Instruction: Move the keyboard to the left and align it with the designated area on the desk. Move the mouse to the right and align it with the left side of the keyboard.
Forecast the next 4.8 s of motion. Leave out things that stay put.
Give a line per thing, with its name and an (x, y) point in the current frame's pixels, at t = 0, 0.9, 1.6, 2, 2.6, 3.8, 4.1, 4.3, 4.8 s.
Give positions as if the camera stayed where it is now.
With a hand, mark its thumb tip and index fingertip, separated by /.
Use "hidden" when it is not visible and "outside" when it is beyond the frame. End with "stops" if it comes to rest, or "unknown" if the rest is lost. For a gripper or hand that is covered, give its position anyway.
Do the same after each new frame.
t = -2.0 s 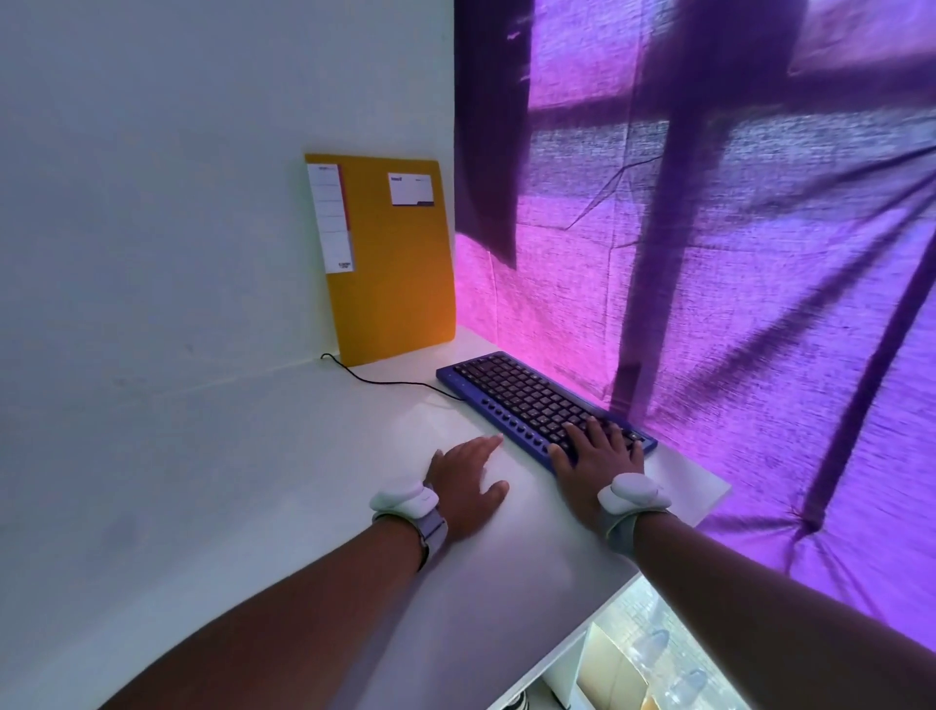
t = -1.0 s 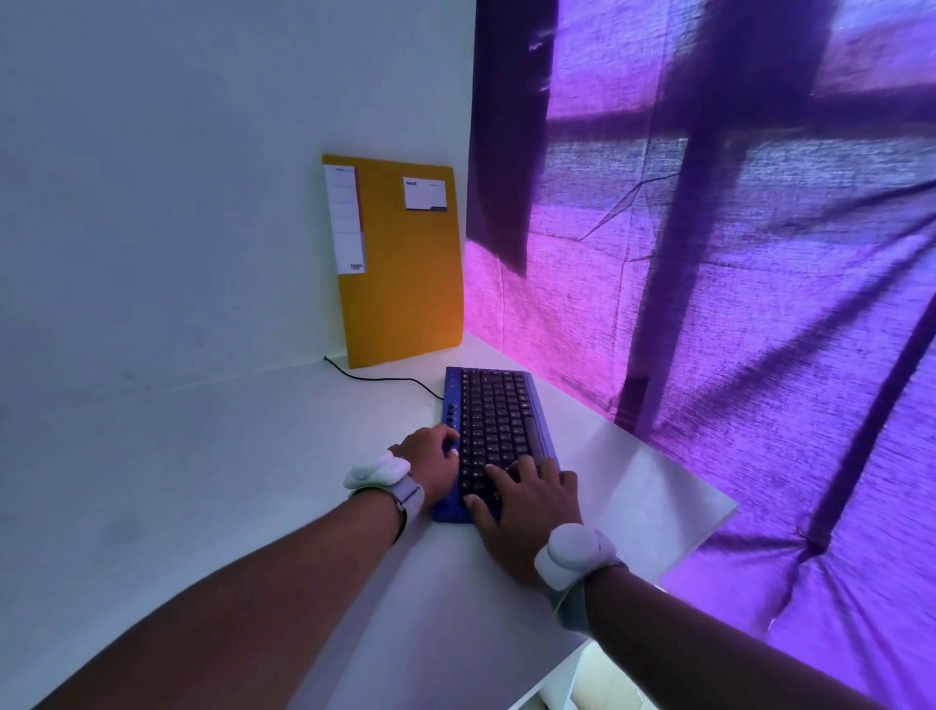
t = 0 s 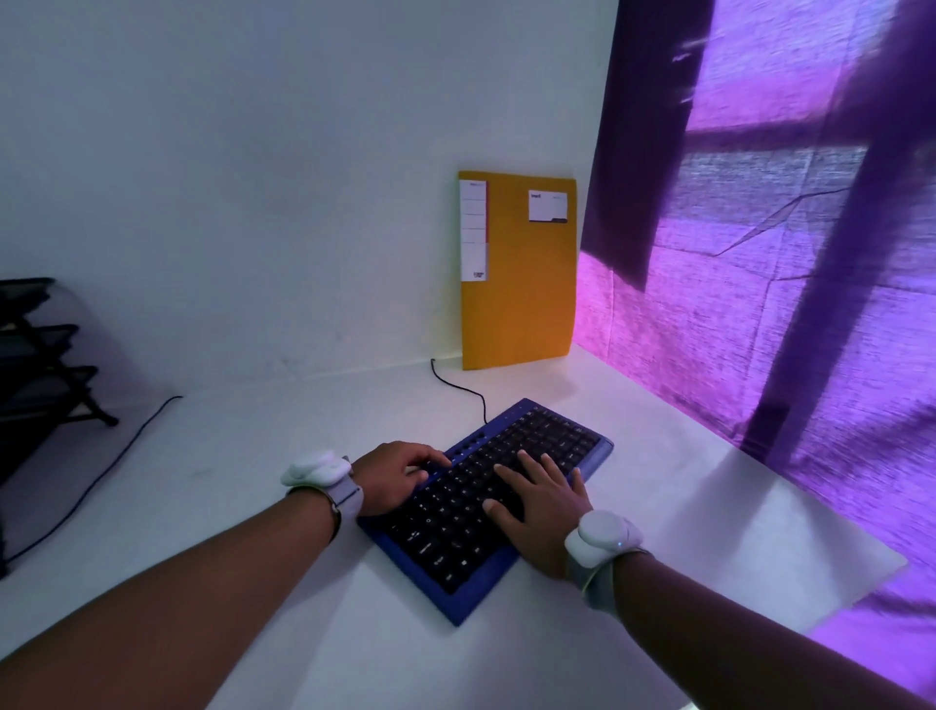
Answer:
blue keyboard with black keys: (490, 495) (441, 451) (458, 455) (455, 467) (437, 478) (461, 468) stops
left hand: (418, 472)/(445, 463) (370, 483)/(366, 450) (400, 501)/(389, 456) (400, 537)/(385, 473) (355, 564)/(347, 488) (265, 575)/(272, 526) (64, 662)/(76, 628) outside outside
right hand: (484, 498)/(493, 461) (383, 487)/(419, 437) (417, 492)/(439, 446) (416, 511)/(436, 458) (401, 520)/(419, 460) (313, 533)/(327, 484) (130, 604)/(155, 553) outside outside

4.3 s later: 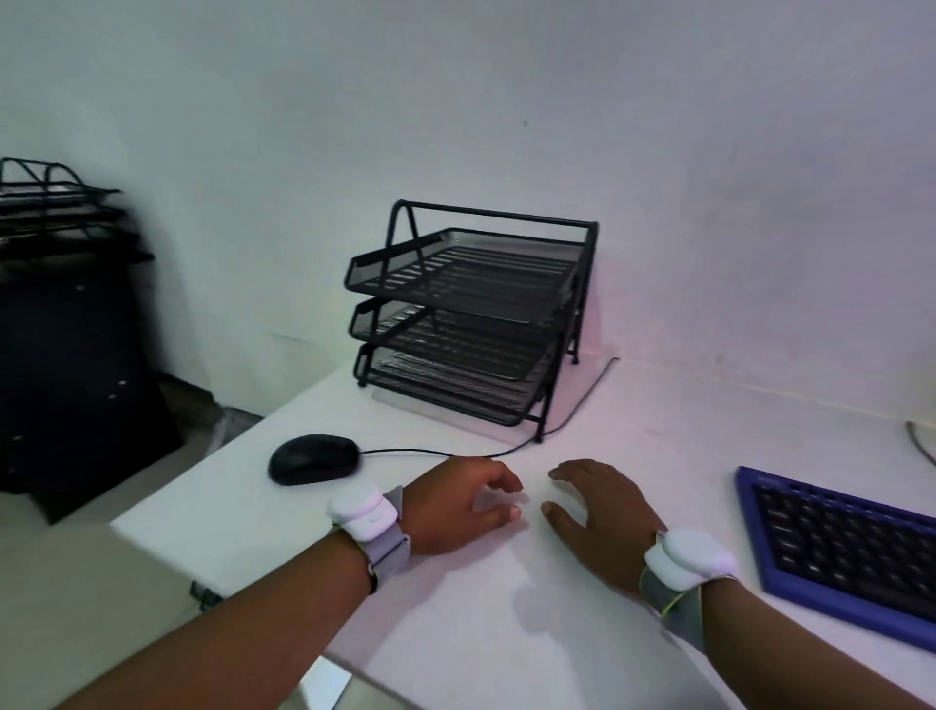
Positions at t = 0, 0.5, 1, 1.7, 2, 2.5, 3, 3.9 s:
blue keyboard with black keys: (904, 569) (904, 569) (904, 569) (904, 569) (904, 569) (904, 569) (930, 580) (872, 534)
black wired mouse: (314, 458) (319, 456) (370, 473) (531, 493) (618, 502) (694, 495) (712, 500) (691, 474)
left hand: (521, 509)/(519, 488) (369, 460)/(369, 439) (388, 471)/(403, 452) (555, 501)/(550, 481) (619, 506)/(631, 485) (717, 510)/(693, 467) (717, 521)/(709, 466) (690, 495)/(696, 456)
right hand: (545, 499)/(550, 465) (412, 473)/(416, 439) (463, 465)/(460, 451) (599, 493)/(596, 461) (680, 506)/(676, 474) (805, 547)/(801, 508) (850, 570)/(848, 522) (825, 538)/(837, 498)

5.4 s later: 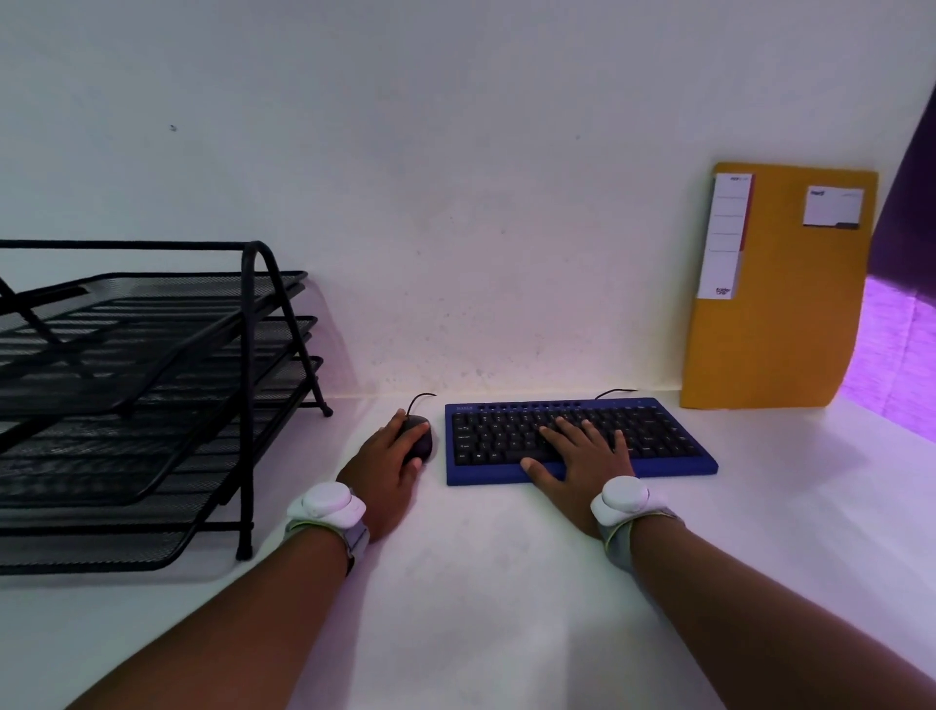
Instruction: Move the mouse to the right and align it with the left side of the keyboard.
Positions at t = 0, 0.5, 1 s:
left hand: (416, 456)/(424, 417) (411, 458)/(378, 425) (420, 506)/(391, 488)
right hand: (525, 458)/(542, 426) (532, 470)/(553, 435) (543, 502)/(565, 470)

